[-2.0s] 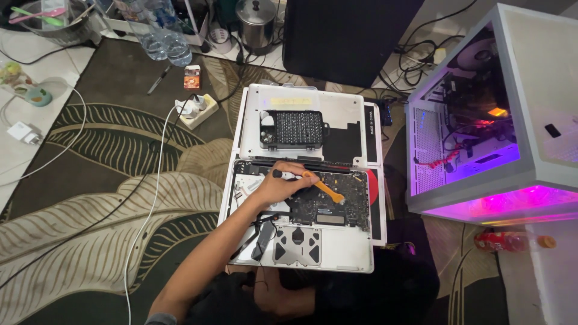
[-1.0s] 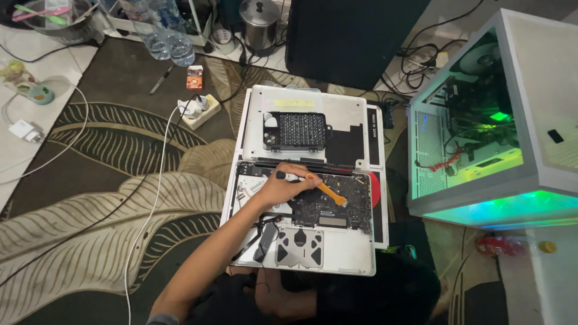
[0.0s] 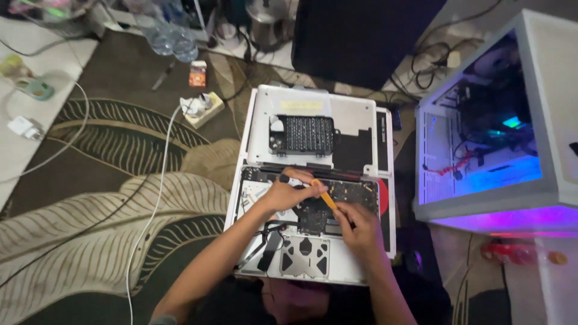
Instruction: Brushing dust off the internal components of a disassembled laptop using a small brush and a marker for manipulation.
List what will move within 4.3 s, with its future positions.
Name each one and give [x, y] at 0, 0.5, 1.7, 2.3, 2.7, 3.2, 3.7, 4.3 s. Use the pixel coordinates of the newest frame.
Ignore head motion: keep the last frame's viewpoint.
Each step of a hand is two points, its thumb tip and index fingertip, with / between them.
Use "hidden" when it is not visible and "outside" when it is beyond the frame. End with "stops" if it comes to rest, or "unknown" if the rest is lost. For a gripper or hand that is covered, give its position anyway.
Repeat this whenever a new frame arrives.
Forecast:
small orange brush: [329, 200] [337, 197] [365, 210] [363, 205] [364, 209] [357, 196] stops
black and white precision screwdriver: [294, 182] [296, 181] [306, 185] [298, 186] [302, 186] stops
left hand: [322, 190]/[319, 195] [323, 187]/[321, 192] [324, 194]/[324, 184] [324, 196]/[327, 185] [323, 196]/[326, 189] [323, 191]/[325, 183] stops
right hand: [334, 213]/[332, 206] [348, 208]/[344, 204] [356, 209]/[350, 203] [357, 204]/[349, 202] [355, 205]/[346, 206] [353, 193]/[343, 194] [347, 197]/[340, 201] [349, 197]/[341, 205]

